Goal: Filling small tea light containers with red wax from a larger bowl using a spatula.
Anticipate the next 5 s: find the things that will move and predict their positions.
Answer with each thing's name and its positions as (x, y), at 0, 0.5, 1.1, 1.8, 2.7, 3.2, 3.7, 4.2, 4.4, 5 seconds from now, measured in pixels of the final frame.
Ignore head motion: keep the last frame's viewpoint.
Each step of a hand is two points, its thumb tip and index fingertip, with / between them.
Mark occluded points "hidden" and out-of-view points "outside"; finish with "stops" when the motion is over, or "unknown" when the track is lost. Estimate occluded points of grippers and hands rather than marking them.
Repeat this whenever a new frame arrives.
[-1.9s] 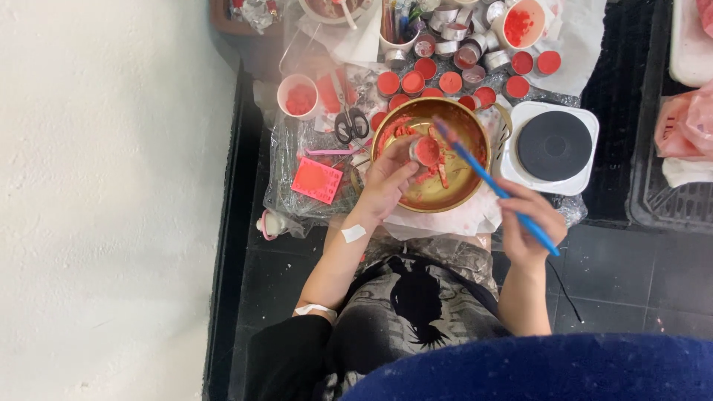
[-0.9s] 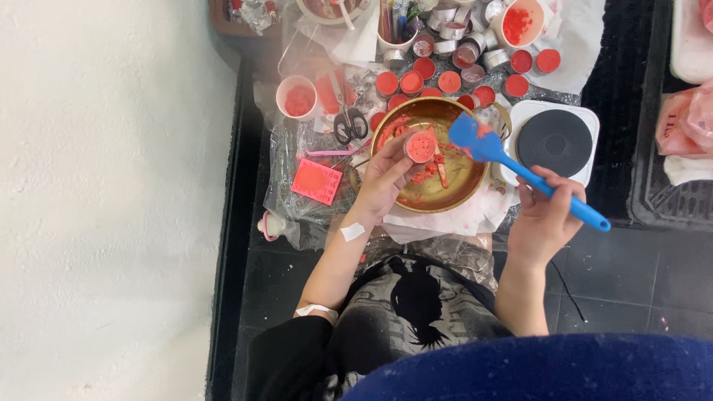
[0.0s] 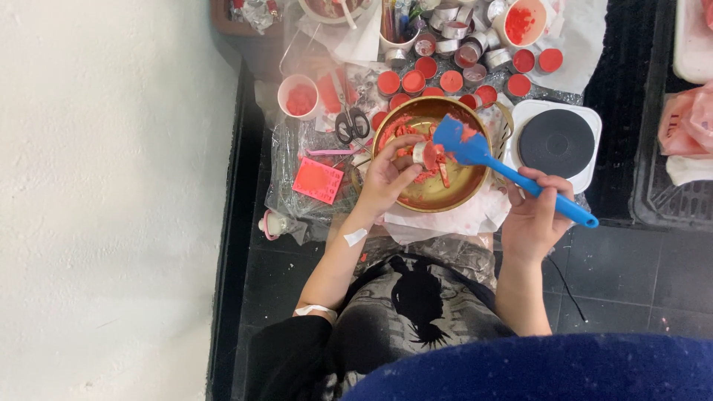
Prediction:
blue silicone spatula: (513, 175) (478, 197) (485, 204) (492, 200) (525, 197) (487, 179) (529, 185) (483, 176) (462, 172) (444, 170)
metal tea light cup with red wax: (427, 155) (424, 152) (419, 149) (414, 143) (411, 146) (416, 153) (417, 153) (394, 141) (391, 145) (387, 144)
left hand: (418, 169)/(418, 139) (408, 161)/(414, 140) (400, 154)/(411, 136) (397, 150)/(407, 135) (393, 153)/(406, 138) (400, 159)/(414, 142) (399, 161)/(410, 140) (390, 156)/(383, 128) (383, 155)/(385, 131) (378, 152)/(382, 133)
right hand: (552, 189)/(544, 183) (488, 219)/(489, 219) (484, 223)/(490, 224) (490, 217)/(492, 218) (554, 213)/(555, 203) (511, 186)/(516, 183) (549, 185)/(554, 185) (485, 178)/(491, 172) (464, 173)/(468, 167) (441, 173)/(446, 166)

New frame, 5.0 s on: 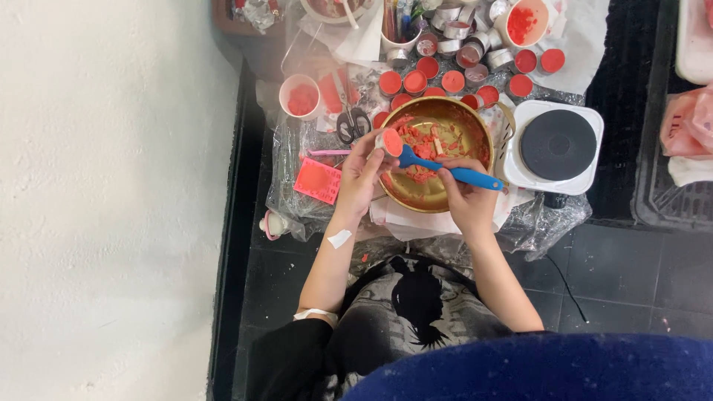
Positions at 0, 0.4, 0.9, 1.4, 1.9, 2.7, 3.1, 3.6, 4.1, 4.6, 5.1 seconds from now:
blue silicone spatula: (446, 169) (475, 165) (480, 186) (477, 204) (477, 200) (474, 207) (500, 216) (475, 209) (501, 217) (475, 216) (463, 218)
metal tea light cup with red wax: (389, 143) (383, 142) (410, 143) (403, 138) (414, 149) stops
left hand: (380, 151)/(384, 131) (371, 150)/(380, 132) (407, 157)/(404, 133) (396, 149)/(398, 130) (404, 155)/(410, 139) (406, 157)/(413, 140) (406, 158)/(409, 137) (410, 160)/(412, 137) (409, 155)/(413, 137) (411, 159)/(416, 138) (411, 160)/(413, 137)
right hand: (443, 171)/(448, 165) (483, 167)/(487, 162) (488, 194)/(495, 196) (486, 215)/(487, 218) (482, 211)/(484, 216) (476, 223)/(481, 223) (506, 222)/(505, 227) (477, 221)/(477, 226) (507, 222)/(507, 230) (480, 229)/(483, 233) (466, 237)/(467, 239)

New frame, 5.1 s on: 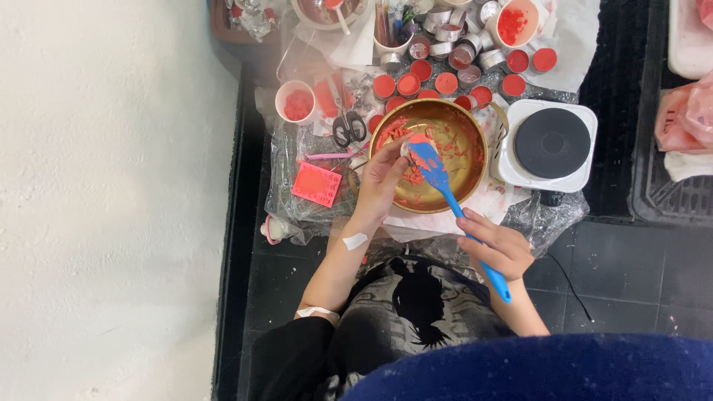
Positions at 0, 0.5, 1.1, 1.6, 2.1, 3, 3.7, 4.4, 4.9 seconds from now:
blue silicone spatula: (459, 216) (485, 199) (474, 202) (485, 216) (469, 200) (510, 171) (504, 176) (518, 174) (518, 179)
left hand: (407, 160)/(409, 137) (412, 168)/(406, 137) (418, 169)/(409, 140) (403, 157)/(392, 131) (411, 165)/(409, 140) (405, 163)/(416, 146) (414, 166)/(418, 145) stops
right hand: (462, 235)/(464, 237) (486, 212)/(490, 214) (478, 211)/(481, 218) (493, 217)/(494, 224) (475, 209)/(475, 216) (547, 176)/(545, 172) (536, 175)/(537, 172) (551, 175)/(547, 177) (539, 174)/(541, 177)

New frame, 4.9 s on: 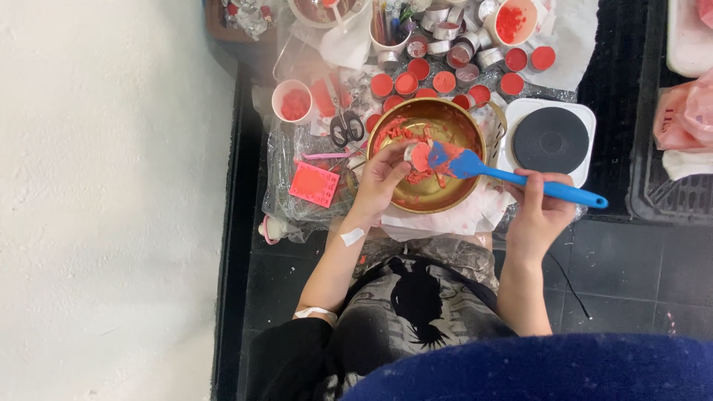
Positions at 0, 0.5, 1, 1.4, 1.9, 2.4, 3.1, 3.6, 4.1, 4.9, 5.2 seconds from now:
blue silicone spatula: (516, 178) (485, 175) (514, 177) (495, 171) (431, 174) (403, 190) stops
metal tea light cup with red wax: (419, 156) (414, 162) (415, 162) (415, 159) (395, 151) (385, 147) (388, 149) (410, 150) (414, 151) (412, 140) (415, 142)
wooden craft stick: (437, 170) (437, 170) (437, 170) (437, 170) (433, 166) (430, 163) (435, 160) (432, 151) (430, 150) (429, 168) (440, 160)
left hand: (410, 166)/(413, 143) (405, 167)/(413, 149) (405, 166)/(412, 149) (405, 164)/(412, 146) (390, 163)/(388, 137) (381, 162)/(374, 135) (385, 164)/(378, 137) (404, 160)/(405, 140) (408, 161)/(407, 142) (408, 152)/(406, 132) (411, 153)/(406, 134)
right hand: (536, 174)/(538, 176) (513, 172)/(511, 171) (539, 173)/(540, 172) (527, 171)/(524, 170) (435, 191)/(437, 184) (435, 179)/(442, 170) (451, 169)/(455, 154) (463, 162)/(461, 152) (465, 162)/(461, 152) (468, 166)/(461, 159) (481, 164)/(476, 155)

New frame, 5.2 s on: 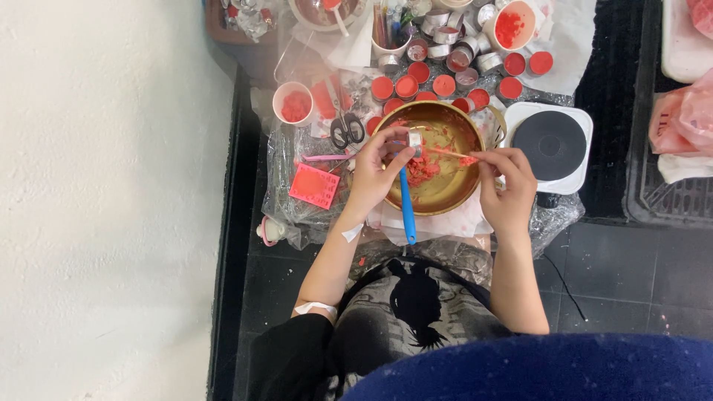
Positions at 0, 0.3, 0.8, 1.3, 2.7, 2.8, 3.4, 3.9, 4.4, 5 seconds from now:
metal tea light cup with red wax: (416, 141) (417, 142) (418, 141) (408, 144) (410, 143) (406, 144) (383, 106) (388, 93) (388, 87) (388, 87)
left hand: (412, 152)/(407, 133) (415, 153)/(408, 132) (415, 153)/(408, 130) (385, 139)/(405, 127) (396, 152)/(401, 126) (397, 157)/(396, 131) (387, 118)/(366, 81) (387, 114)/(371, 66) (440, 176)/(449, 146) (427, 168)/(436, 147)
right hand: (482, 163)/(476, 155) (480, 163)/(473, 155) (481, 166)/(473, 157) (472, 161)/(473, 152) (461, 165)/(458, 151) (458, 160)/(462, 148) (461, 171)/(468, 164) (469, 173)/(476, 168) (462, 167)/(470, 169) (468, 170)/(472, 167)

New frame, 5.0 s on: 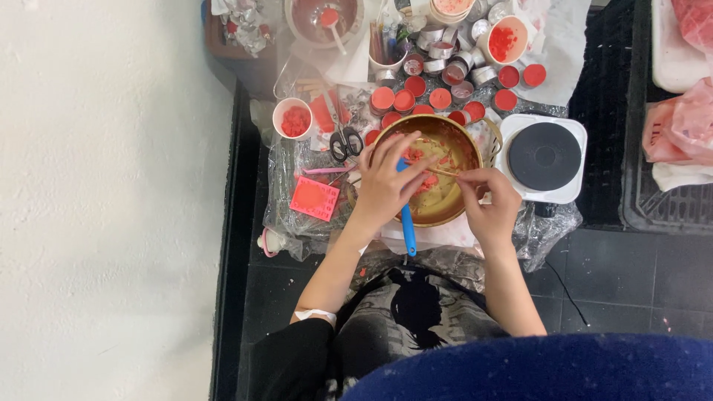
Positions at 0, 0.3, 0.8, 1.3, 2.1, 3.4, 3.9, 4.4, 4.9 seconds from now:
blue silicone spatula: (404, 199) (404, 199) (404, 199) (404, 199) (404, 198) (475, 177) (463, 163) (468, 167) (458, 183)
wooden craft stick: (441, 170) (451, 167) (451, 174) (440, 176) (376, 150) (344, 138) stops
left hand: (424, 177)/(432, 156) (409, 172)/(413, 163) (419, 179)/(417, 172) (421, 179)/(419, 174) (378, 155)/(379, 155) (373, 172)/(370, 158) stops
right hand: (463, 178)/(468, 175) (480, 174)/(481, 175) (478, 179)/(483, 176) (460, 175)/(465, 169) (421, 243)/(400, 230) (495, 172)/(498, 170) (471, 154)/(469, 150) (494, 162)/(496, 157) (482, 181)/(484, 178)

